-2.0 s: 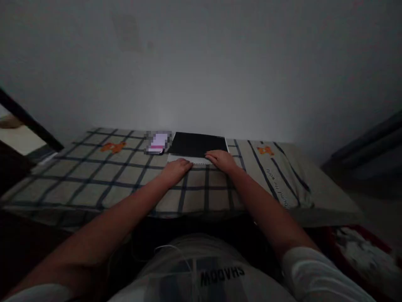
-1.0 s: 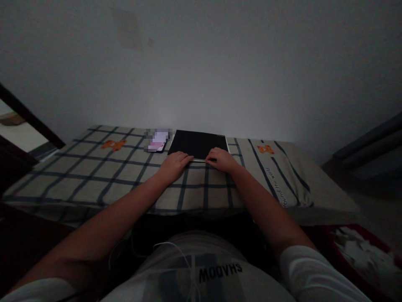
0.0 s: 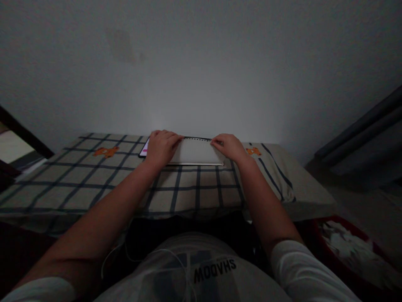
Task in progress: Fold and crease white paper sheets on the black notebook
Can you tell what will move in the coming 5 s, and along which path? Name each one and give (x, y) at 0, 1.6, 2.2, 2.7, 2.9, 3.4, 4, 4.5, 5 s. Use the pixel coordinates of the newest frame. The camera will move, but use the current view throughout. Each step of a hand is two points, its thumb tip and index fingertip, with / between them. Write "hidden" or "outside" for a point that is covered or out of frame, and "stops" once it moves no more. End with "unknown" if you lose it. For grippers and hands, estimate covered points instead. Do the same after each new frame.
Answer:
left hand: (181, 141)/(183, 139) (185, 161)/(187, 161) (197, 163)/(197, 162) (195, 159)/(192, 161) (195, 160)/(190, 160) (203, 165)/(206, 164) (207, 165)/(208, 164) (207, 166)/(211, 165) (204, 168)/(213, 165)

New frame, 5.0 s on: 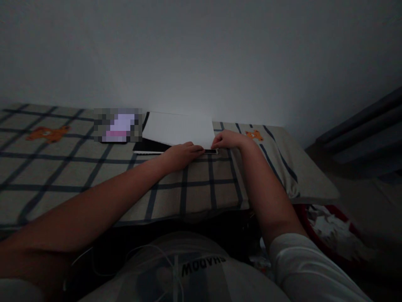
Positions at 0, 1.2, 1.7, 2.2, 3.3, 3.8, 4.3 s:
left hand: (193, 157)/(205, 153) (196, 158)/(206, 155) (192, 153)/(197, 152) (191, 155)/(191, 156) (185, 150)/(188, 151) (189, 160)/(189, 154) (187, 164)/(188, 150)
right hand: (213, 148)/(214, 150) (209, 147)/(214, 146) (212, 148)/(211, 148) (202, 147)/(199, 149) (203, 150)/(199, 150) (194, 151)/(196, 153) (190, 159)/(190, 155)

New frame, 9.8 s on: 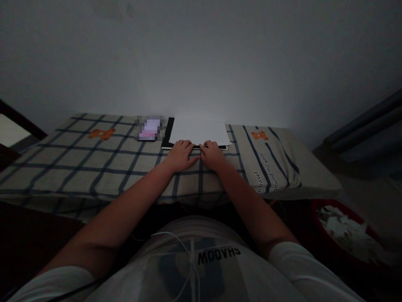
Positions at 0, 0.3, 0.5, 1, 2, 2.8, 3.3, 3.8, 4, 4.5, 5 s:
white paper sheet: (200, 132) (200, 132) (200, 132) (200, 131) (197, 132) (193, 132) stops

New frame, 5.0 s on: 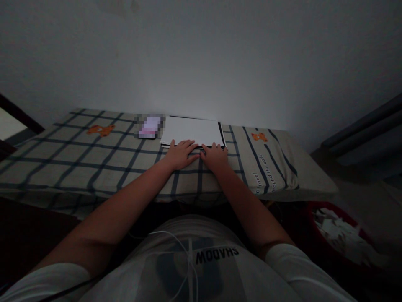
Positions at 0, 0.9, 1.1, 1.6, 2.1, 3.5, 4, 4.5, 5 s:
right hand: (201, 152)/(203, 145) (204, 151)/(205, 146) (203, 152)/(205, 146) (205, 150)/(211, 149) (205, 150)/(212, 149) (203, 152)/(199, 147) stops

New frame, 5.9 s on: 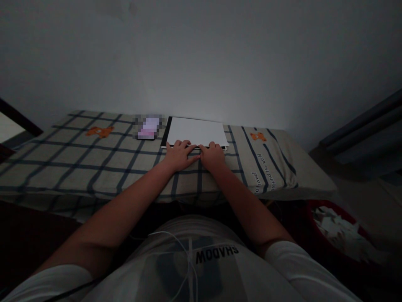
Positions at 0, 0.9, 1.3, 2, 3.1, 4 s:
white paper sheet: (197, 133) (193, 132) (192, 132) (191, 133) stops

